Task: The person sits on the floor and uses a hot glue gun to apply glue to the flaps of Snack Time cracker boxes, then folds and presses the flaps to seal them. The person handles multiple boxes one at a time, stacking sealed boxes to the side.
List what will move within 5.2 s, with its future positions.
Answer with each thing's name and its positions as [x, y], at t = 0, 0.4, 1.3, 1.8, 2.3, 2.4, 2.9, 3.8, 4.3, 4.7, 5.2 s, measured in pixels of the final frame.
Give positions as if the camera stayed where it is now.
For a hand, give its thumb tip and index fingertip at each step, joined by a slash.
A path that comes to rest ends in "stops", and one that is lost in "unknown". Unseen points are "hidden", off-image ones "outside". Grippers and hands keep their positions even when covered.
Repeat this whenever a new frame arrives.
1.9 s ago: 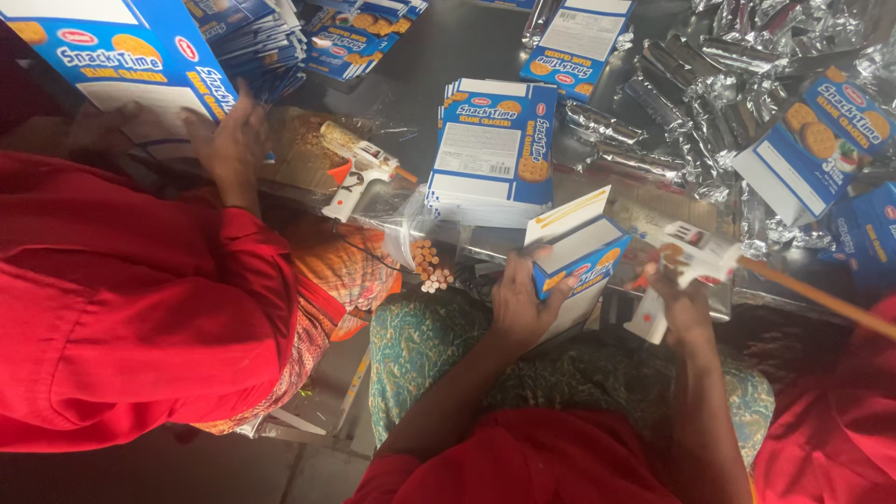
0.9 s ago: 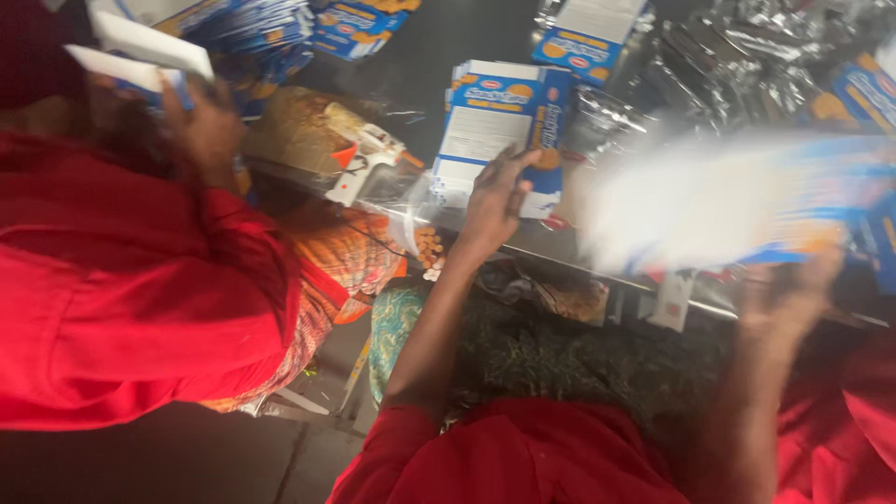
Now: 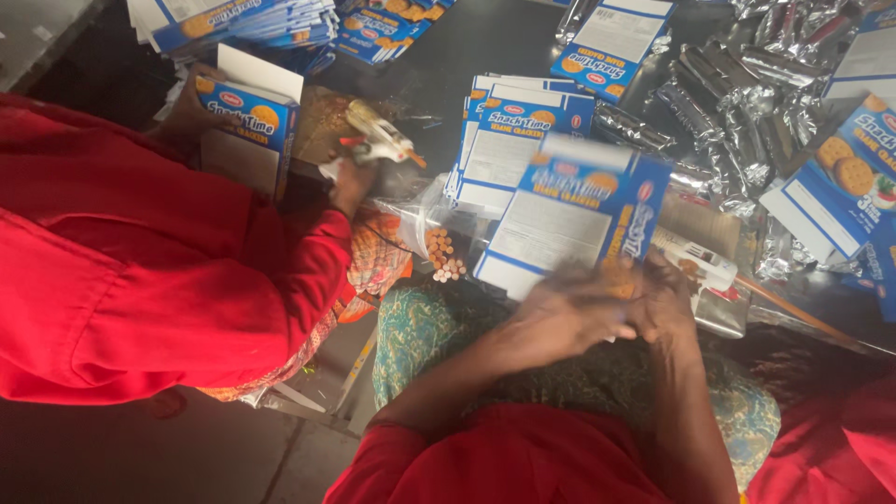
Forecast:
white hot glue gun: [694, 262] [694, 262] [694, 262] [702, 261] [694, 298] [682, 302] [703, 290] [714, 261] stops
blue Snack Time cracker box: [574, 224] [640, 221] [639, 312] [587, 276] [579, 272] [583, 270] [595, 264] [605, 295] outside hidden hidden
blue Snack Time cracker box: [518, 140] [518, 140] [518, 140] [518, 140] [518, 140] [518, 140] [518, 140] [518, 140] [518, 140] [518, 140] [593, 224]
left hand: [612, 310]/[604, 285] [582, 262]/[583, 252] [606, 315]/[600, 278] [582, 274]/[556, 239] [581, 277]/[555, 241] [587, 283]/[562, 246] [594, 290]/[571, 254] [580, 282]/[557, 258] [548, 236]/[548, 200] [558, 221]/[566, 200] [636, 323]/[636, 289]
right hand: [636, 259]/[628, 245] [624, 283]/[676, 251] [678, 303]/[708, 282] [689, 290]/[676, 274] [644, 336]/[645, 304] [626, 339]/[630, 309] [644, 323]/[655, 298] [660, 287]/[667, 255] [827, 275]/[820, 254] [754, 287]/[758, 287] [647, 264]/[646, 241]

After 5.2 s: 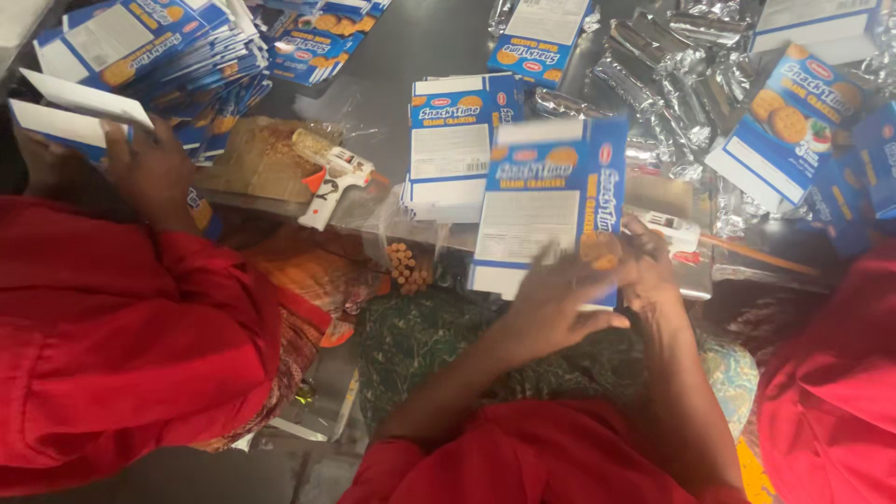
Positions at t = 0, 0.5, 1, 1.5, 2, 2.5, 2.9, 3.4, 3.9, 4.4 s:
white hot glue gun: [669, 235] [669, 235] [669, 235] [669, 235] [648, 244] [643, 270] [638, 272] [652, 270] [659, 239] [659, 239]
blue Snack Time cracker box: [549, 210] [563, 211] [573, 270] [591, 298] [555, 271] [549, 261] [553, 252] [553, 249] [553, 280] [563, 294]
left hand: [602, 300]/[597, 267] [541, 248]/[529, 232] [523, 252]/[502, 215] [571, 300]/[562, 263] [552, 258]/[526, 229] [552, 266]/[524, 235] [558, 276]/[532, 245] [557, 276]/[528, 244] [541, 269]/[514, 252] [544, 258]/[561, 239]
right hand: [608, 240]/[604, 217] [578, 273]/[602, 237] [596, 287]/[601, 263] [654, 276]/[671, 258] [662, 266]/[651, 252] [619, 311]/[619, 281] [599, 301]/[612, 273] [614, 301]/[629, 276] [649, 256]/[671, 247] [635, 278]/[621, 257]

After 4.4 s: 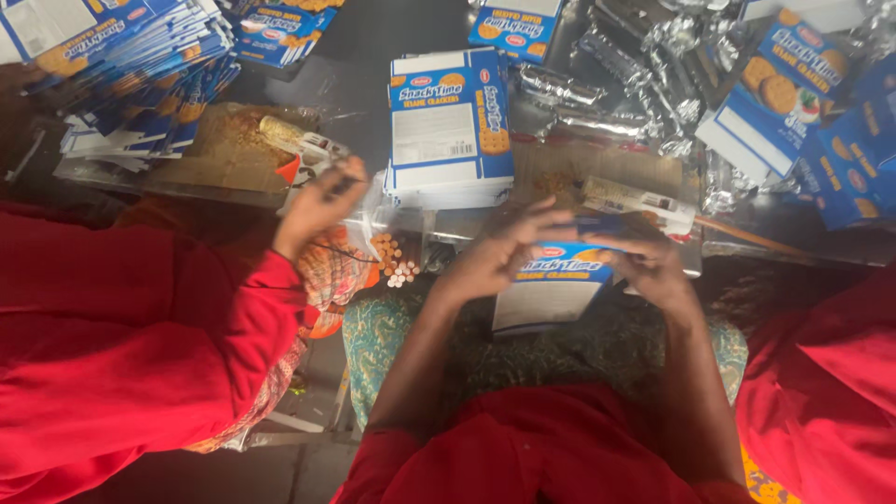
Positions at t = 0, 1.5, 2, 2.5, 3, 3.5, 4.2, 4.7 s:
white hot glue gun: [647, 207] [647, 207] [647, 207] [647, 207] [647, 207] [636, 219] [603, 257] [607, 265]
blue Snack Time cracker box: [448, 123] [555, 184] [537, 215] [562, 274] [550, 263] [542, 254] [530, 229] [531, 228]
left hand: [534, 241]/[551, 221] [513, 220]/[514, 204] [504, 207]/[474, 189] [539, 246]/[540, 230] [556, 261]/[537, 228] [539, 255]/[516, 217] [546, 259]/[518, 226] [544, 263]/[518, 228]
right hand: [627, 258]/[612, 237] [578, 244]/[623, 196] [564, 285]/[568, 256] [626, 243]/[620, 233] [661, 252]/[665, 241] [634, 235]/[624, 217] [576, 299]/[581, 265] [585, 304]/[599, 268]

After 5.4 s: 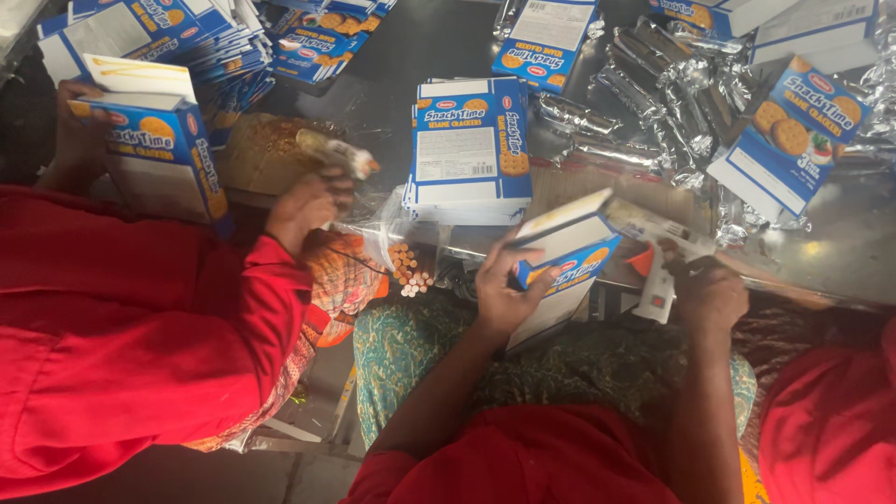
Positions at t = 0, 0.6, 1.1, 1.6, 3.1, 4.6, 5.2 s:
white hot glue gun: [664, 245] [663, 236] [663, 236] [663, 236] [663, 236] [667, 244] [662, 172]
blue Snack Time cracker box: [563, 269] [569, 287] [746, 51] [621, 128] stops
blue Snack Time cracker box: [470, 144] [470, 144] [470, 144] [470, 144] [587, 223] [557, 272] [556, 266]
left hand: [554, 270]/[531, 247] [559, 266]/[574, 240] [528, 210]/[525, 186] [540, 204]/[535, 180] [540, 233]/[495, 205] [558, 272]/[542, 243] [557, 277]/[532, 236]
right hand: [658, 259]/[678, 249] [621, 272]/[615, 252] [735, 236]/[707, 227] [640, 241]/[626, 237] [583, 293]/[591, 260] [658, 273]/[662, 261] [633, 211]/[652, 187]

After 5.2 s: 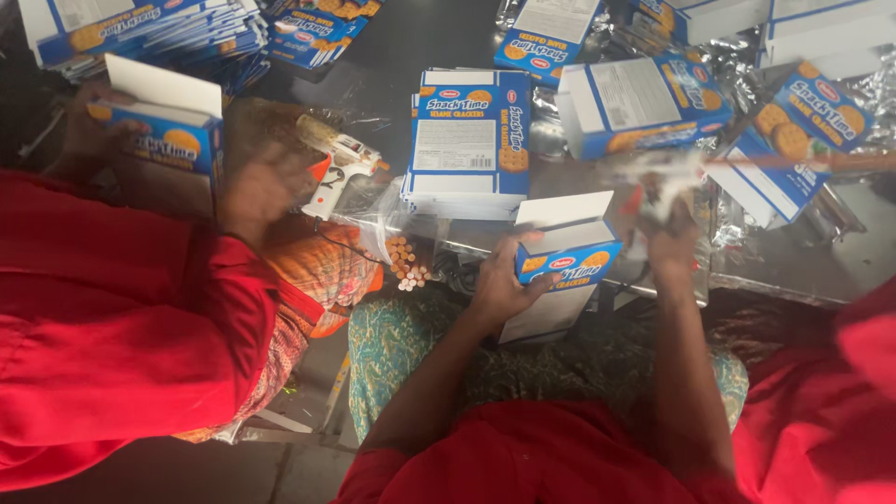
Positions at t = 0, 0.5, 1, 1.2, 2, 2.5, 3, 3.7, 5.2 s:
white hot glue gun: [669, 175] [690, 283] [665, 280] [668, 283] [658, 235] [658, 226] stops
blue Snack Time cracker box: [644, 105] [644, 105] [644, 105] [644, 105] [644, 105] [644, 105] [644, 105] [646, 85] hidden
blue Snack Time cracker box: [563, 266] [571, 263] [568, 254] [568, 253] [565, 264] [569, 285] [665, 210] hidden hidden
blue Snack Time cracker box: [470, 137] [470, 137] [470, 137] [470, 137] [470, 137] [470, 137] [470, 137] [470, 137] [590, 194]
left hand: [560, 276]/[537, 235] [566, 280]/[545, 240] [570, 284]/[549, 244] [569, 284]/[548, 245] [556, 271]/[542, 248] [555, 274]/[533, 244] [493, 201]/[493, 177] [533, 211]/[530, 185] [571, 232]/[557, 218]
right hand: [637, 213]/[656, 190] [645, 317]/[647, 291] [616, 311]/[629, 285] [618, 314]/[629, 287] [651, 235]/[658, 255] [610, 275]/[607, 242] [750, 229]/[742, 206] [665, 141]/[670, 133] [592, 267]/[633, 228]

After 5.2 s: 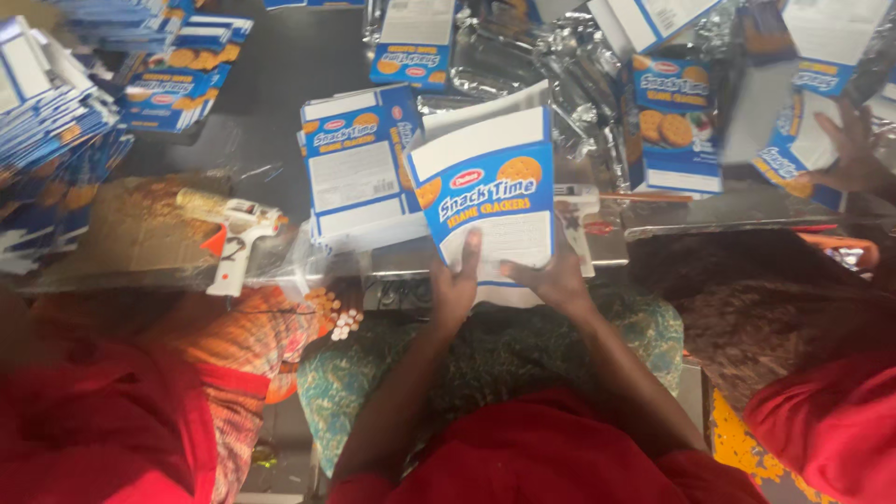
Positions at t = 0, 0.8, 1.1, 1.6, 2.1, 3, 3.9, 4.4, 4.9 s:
white hot glue gun: [574, 210] [574, 210] [574, 210] [574, 210] [578, 228] [546, 278] [542, 246] stops
blue Snack Time cracker box: [487, 196] [525, 284] [534, 294] [487, 271] [479, 268] [480, 260] [499, 289] [605, 156] [733, 96]
left hand: [479, 238]/[466, 226] [490, 264]/[493, 263] [515, 301]/[498, 268] [483, 269]/[453, 247] [480, 272]/[444, 246] [496, 283]/[462, 256] [479, 287]/[452, 273] [417, 244]/[410, 211] [421, 222]/[406, 191]
right hand: [510, 263]/[538, 217] [572, 256]/[579, 236] [582, 256]/[590, 249] [594, 253]/[585, 240] [580, 288]/[565, 241] [539, 311]/[544, 281] [547, 268]/[545, 235] [685, 182]/[672, 173] [671, 154]/[689, 140]

